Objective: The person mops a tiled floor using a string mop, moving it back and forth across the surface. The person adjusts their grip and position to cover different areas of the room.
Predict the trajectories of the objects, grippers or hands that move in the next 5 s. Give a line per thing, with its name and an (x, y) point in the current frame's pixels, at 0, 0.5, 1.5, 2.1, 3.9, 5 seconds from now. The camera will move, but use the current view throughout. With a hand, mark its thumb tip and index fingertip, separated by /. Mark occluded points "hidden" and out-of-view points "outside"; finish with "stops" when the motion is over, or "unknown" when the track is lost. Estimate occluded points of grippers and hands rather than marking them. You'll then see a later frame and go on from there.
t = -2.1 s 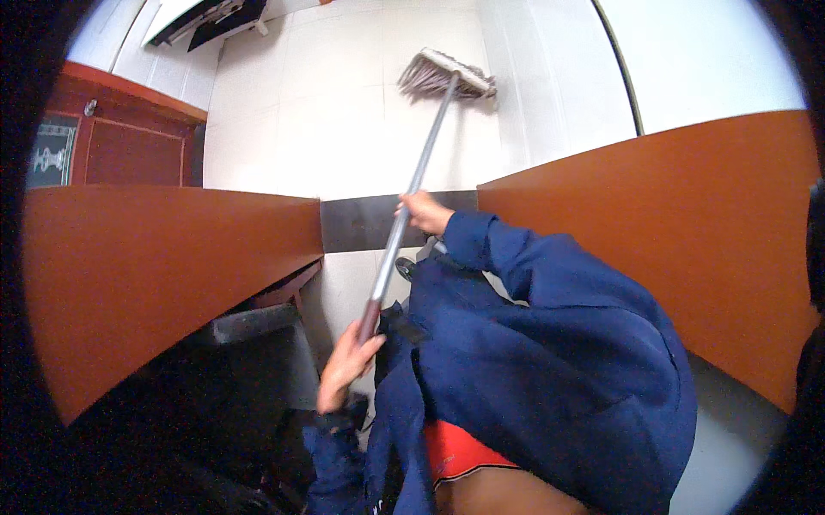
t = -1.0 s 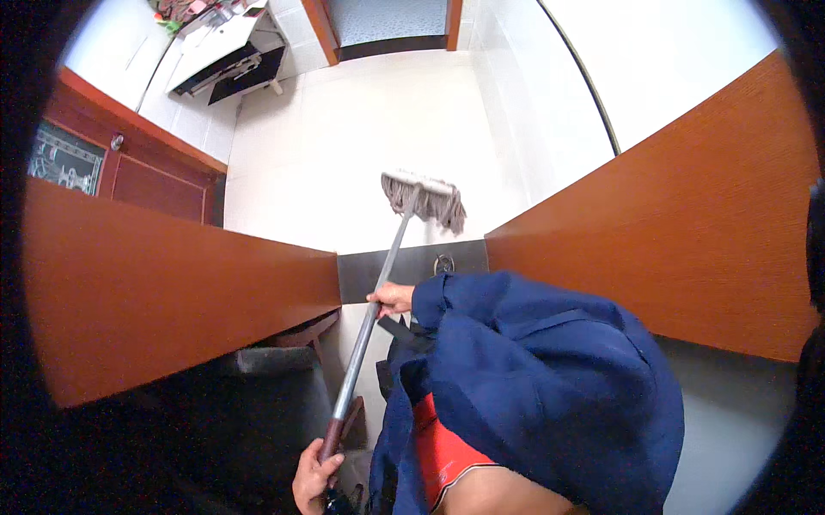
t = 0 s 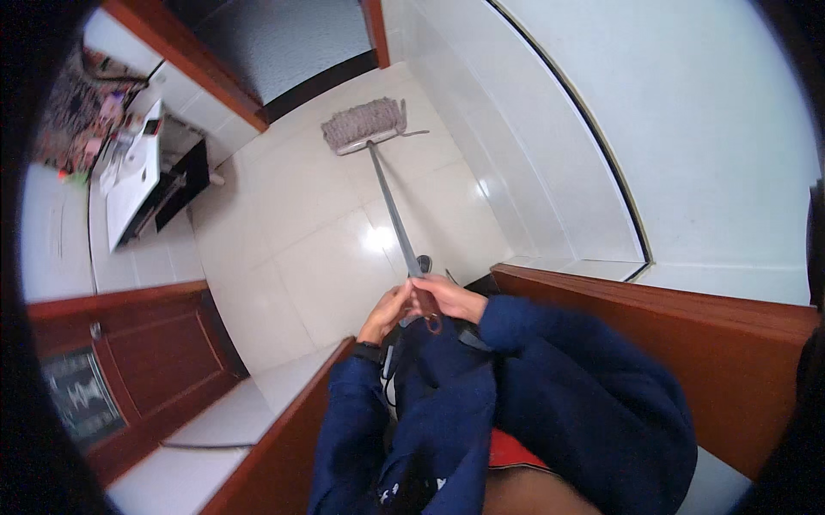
string mop with gray handle: (389, 200) (409, 150) (503, 353) (501, 312) (541, 474) (473, 405)
left hand: (403, 274)/(420, 291) (420, 181)/(424, 194) (521, 380)/(519, 383) (509, 326)/(512, 332) (555, 456)/(555, 454) (490, 428)/(490, 426)
right hand: (415, 281)/(412, 289) (437, 255)/(432, 249) (556, 475)/(551, 476) (561, 449)/(550, 442) outside (528, 501)/(528, 490)

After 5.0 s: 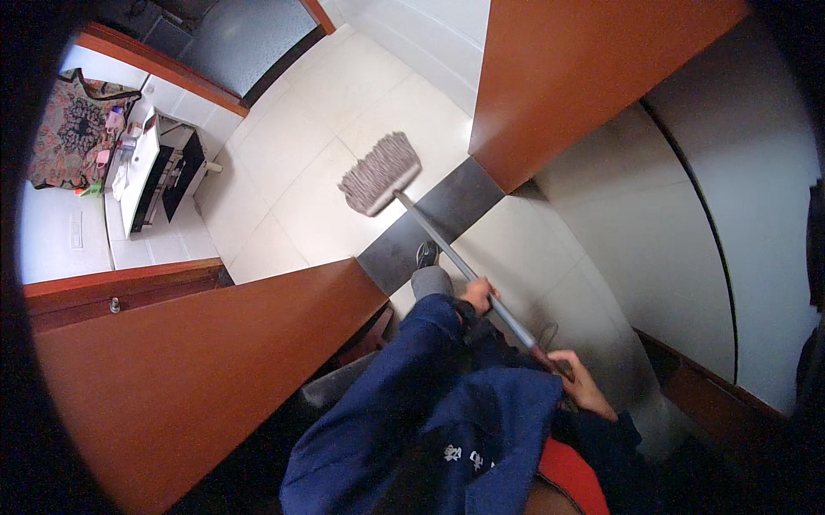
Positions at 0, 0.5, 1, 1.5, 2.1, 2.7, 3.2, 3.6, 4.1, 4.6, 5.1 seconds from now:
string mop with gray handle: (441, 242) (427, 226) (376, 120) (455, 189) (462, 187) (386, 72) (418, 148) (479, 255) (424, 193) (365, 134) (459, 251)
left hand: (491, 295)/(490, 292) (488, 312)/(488, 316) (410, 160)/(411, 165) (502, 250)/(499, 253) (519, 267)/(512, 268) (413, 106)/(416, 111) (467, 219)/(464, 216) (539, 323)/(529, 322) (483, 265)/(476, 257) (306, 63)/(523, 225) outside
right hand: (556, 381)/(553, 364) (521, 394)/(532, 378) (434, 199)/(439, 188) (554, 328)/(551, 308) (559, 328)/(562, 307) (430, 121)/(434, 116) (506, 270)/(506, 253) (588, 386)/(590, 364) (534, 323)/(533, 300) (421, 210)/(424, 194) (568, 344)/(564, 321)

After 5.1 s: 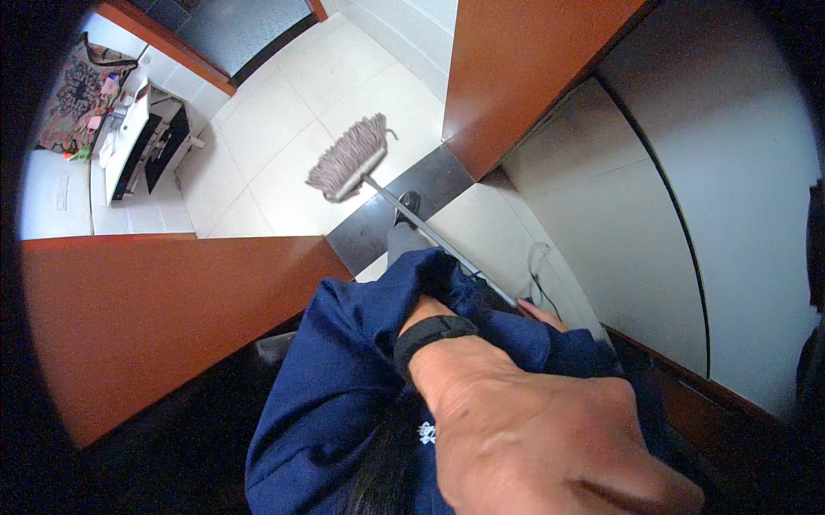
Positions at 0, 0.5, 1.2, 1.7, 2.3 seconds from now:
string mop with gray handle: (415, 220) (407, 216) (299, 133) (401, 218) (336, 178)
left hand: outside/(628, 499) (499, 222)/(490, 230) (364, 177)/(364, 178) (483, 259)/(490, 269) (413, 218)/(411, 213)
right hand: (524, 321)/(520, 298) (520, 321)/(518, 303) (356, 182)/(357, 167) (536, 311)/(529, 283) (449, 229)/(443, 205)

